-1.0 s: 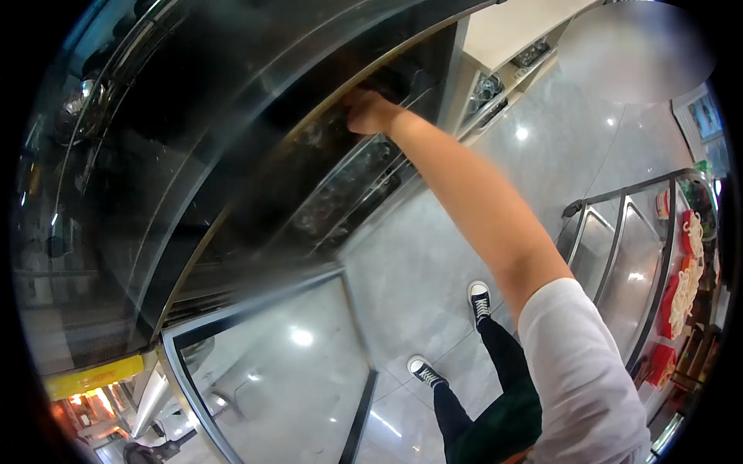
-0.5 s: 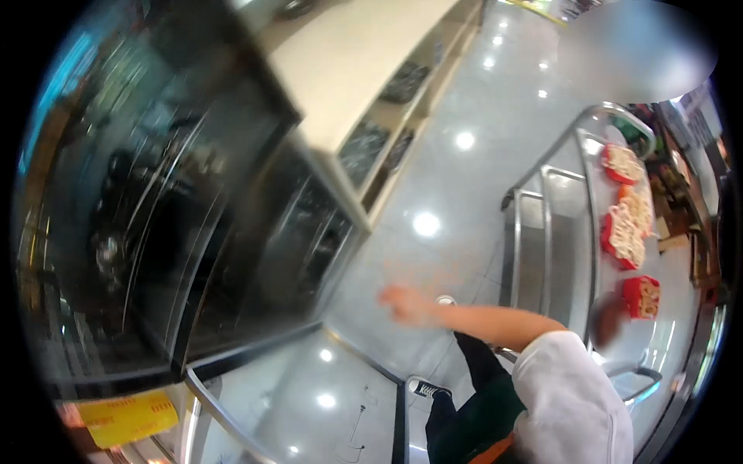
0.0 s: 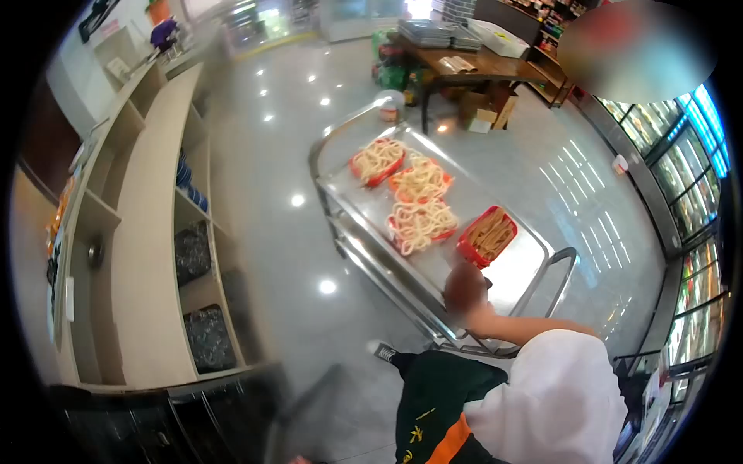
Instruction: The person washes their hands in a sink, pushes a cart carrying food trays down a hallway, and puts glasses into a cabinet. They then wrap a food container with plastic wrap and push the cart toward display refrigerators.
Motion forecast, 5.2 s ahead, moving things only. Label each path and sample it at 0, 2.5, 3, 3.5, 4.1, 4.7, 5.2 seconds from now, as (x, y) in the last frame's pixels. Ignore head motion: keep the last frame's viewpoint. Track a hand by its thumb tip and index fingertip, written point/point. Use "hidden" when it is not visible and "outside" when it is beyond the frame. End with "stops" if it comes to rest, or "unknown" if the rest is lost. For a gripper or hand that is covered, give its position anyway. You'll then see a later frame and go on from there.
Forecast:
stainless steel cart: hidden (452, 347) (458, 305) (461, 281) stops
yellow plastic wrap roll: hidden hidden hidden (339, 432) (544, 359) (564, 331) (525, 343)
red tray of brown strips: (489, 234) (489, 234) (489, 234) (489, 234) (489, 234) (487, 252) (512, 284)
brown cloth: (466, 288) (466, 288) (466, 288) (497, 340) (546, 332) stops

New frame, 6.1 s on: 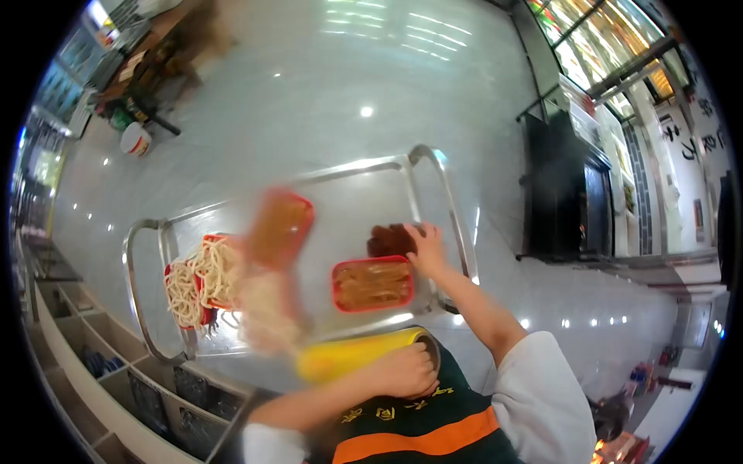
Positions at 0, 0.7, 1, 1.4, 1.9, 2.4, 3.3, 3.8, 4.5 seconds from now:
stainless steel cart: (302, 255) (302, 255) (302, 255) (302, 251) (306, 239) (298, 240) stops
yellow plastic wrap roll: (362, 356) (386, 344) (396, 340) (390, 333) (363, 305) (368, 280) (359, 277) stops
red tray of brown strips: (280, 227) (280, 227) (273, 222) (269, 211) stops
brown cloth: (392, 240) (234, 193) (218, 205) stops
left hand: (435, 385)/(419, 377) (486, 320)/(488, 315) (466, 329)/(466, 326) (468, 324)/(467, 320) (441, 311)/(442, 310) (327, 294)/(316, 267) (329, 299)/(325, 294) (322, 302)/(318, 297) (321, 305)/(317, 302)
right hand: (411, 250)/(411, 232) (234, 190)/(234, 172) (279, 203)/(271, 183) (449, 210)/(459, 178) (443, 198)/(448, 164) (403, 265)/(394, 248) (357, 284)/(355, 279) (380, 273)/(375, 269) (414, 271)/(416, 261)

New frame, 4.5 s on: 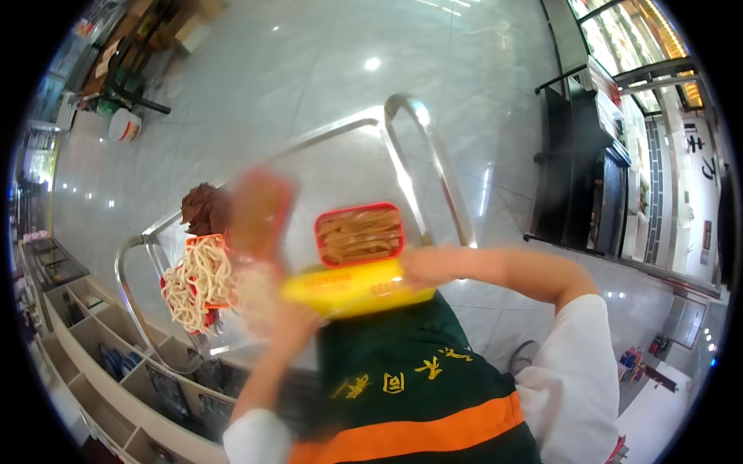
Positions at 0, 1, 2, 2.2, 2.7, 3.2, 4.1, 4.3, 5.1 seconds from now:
yellow plastic wrap roll: (358, 289) (367, 277) (367, 277) (367, 277) (367, 277) (367, 277) (370, 288) (372, 289) (392, 307)
red tray of brown strips: (360, 235) (360, 235) (360, 235) (360, 235) (355, 235) (349, 233) (351, 239) (351, 239) (361, 275)
left hand: (317, 323)/(313, 321) outside (283, 144)/(284, 136) (292, 124)/(293, 112) (344, 204)/(334, 201) (323, 230)/(318, 222) (312, 234)/(307, 240) (313, 229)/(312, 239) (323, 281)/(314, 285)
right hand: (412, 292)/(415, 280) (542, 442)/(550, 419) (366, 101)/(368, 95) (352, 96)/(348, 87) (356, 202)/(364, 198) (364, 208)/(371, 211) (425, 268)/(439, 253) (426, 289)/(430, 273) (427, 301)/(426, 290)

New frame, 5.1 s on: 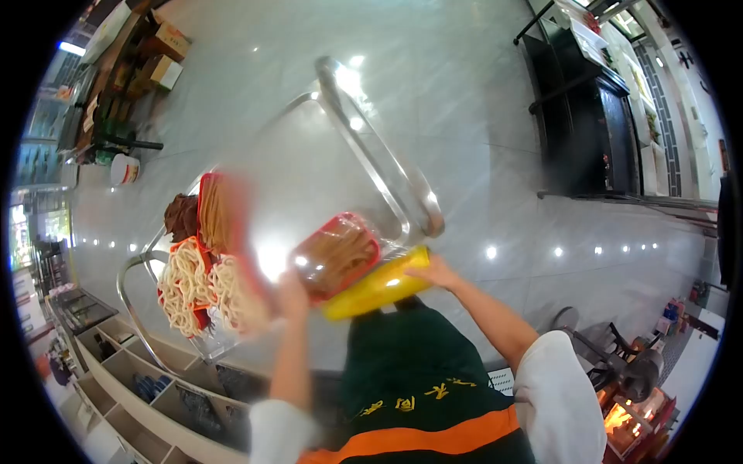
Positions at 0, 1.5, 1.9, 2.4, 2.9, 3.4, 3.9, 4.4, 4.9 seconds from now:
yellow plastic wrap roll: (376, 285) (455, 342) (494, 372) (267, 121) (269, 110) stops
red tray of brown strips: (336, 255) (345, 248) (345, 248) (345, 248) (342, 247) (363, 280) (341, 358) (322, 363) (335, 376)
left hand: (289, 265)/(288, 272) (419, 268)/(421, 260) (364, 303)/(366, 293) (357, 296)/(349, 286) (345, 280)/(350, 284) (354, 311)/(345, 301) (295, 400)/(301, 364) (285, 399)/(293, 372) (295, 405)/(300, 371)
right hand: (407, 272)/(408, 261) (487, 365)/(491, 358) (532, 447)/(566, 403) (217, 148)/(209, 117) (292, 250)/(298, 241) (315, 275)/(322, 268) (293, 356)/(297, 349) (299, 377)/(289, 364) (326, 374)/(322, 368)

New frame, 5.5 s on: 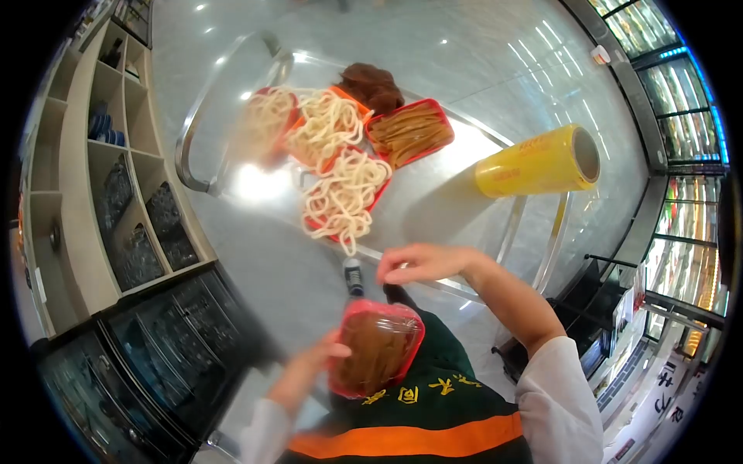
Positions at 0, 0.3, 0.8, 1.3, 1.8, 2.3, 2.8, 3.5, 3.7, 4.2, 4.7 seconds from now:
red tray of brown strips: (375, 348) (377, 347) (379, 357) (378, 358) (380, 353) (373, 318) (367, 342) (389, 364) (388, 364) (401, 364) (415, 362)
left hand: (345, 351)/(367, 325) (354, 354)/(371, 327) (353, 369)/(373, 345) (357, 356)/(362, 332) (357, 344)/(367, 335) (283, 339)/(325, 315) (338, 365)/(348, 330) (357, 395)/(375, 356) (365, 392)/(372, 348) (374, 386)/(383, 348) (386, 388)/(396, 351)
right hand: (392, 291)/(386, 282) (353, 292)/(366, 299) (370, 284)/(379, 281) (379, 334)/(356, 340) (381, 284)/(366, 288) (413, 301)/(395, 291) (401, 279)/(376, 246) (371, 305)/(380, 306) (375, 345)/(373, 352) (399, 373)/(389, 379) (353, 341)/(373, 333)

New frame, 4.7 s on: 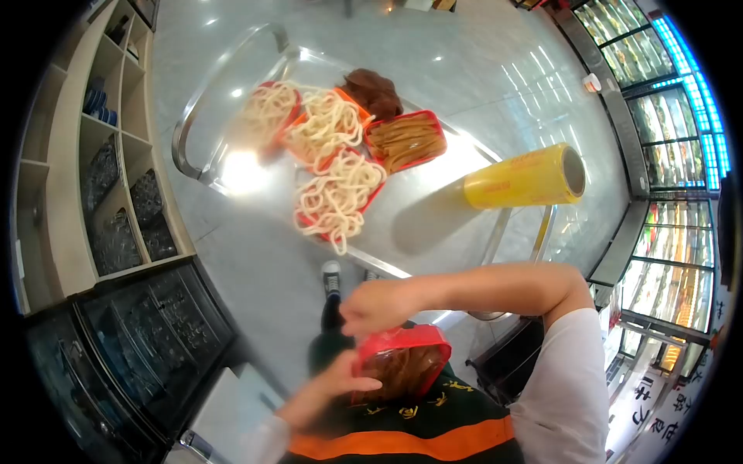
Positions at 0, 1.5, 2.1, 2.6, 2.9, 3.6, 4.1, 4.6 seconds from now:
red tray of brown strips: (401, 363) (403, 362) (409, 367) (384, 344) (386, 336) (299, 302) (301, 200) hidden
left hand: (376, 387)/(385, 351) (378, 383)/(375, 365) (382, 373)/(376, 330) (349, 332)/(363, 333) (348, 360)/(366, 341) (290, 324)/(299, 307) (288, 284)/(294, 278) (305, 294)/(303, 287)
right hand: (349, 335)/(367, 329) (391, 362)/(364, 351) (390, 359)/(394, 356) (409, 300)/(391, 305) (413, 291)/(396, 296) (325, 322)/(322, 309) (310, 219)/(310, 214) (335, 288)/(321, 265)

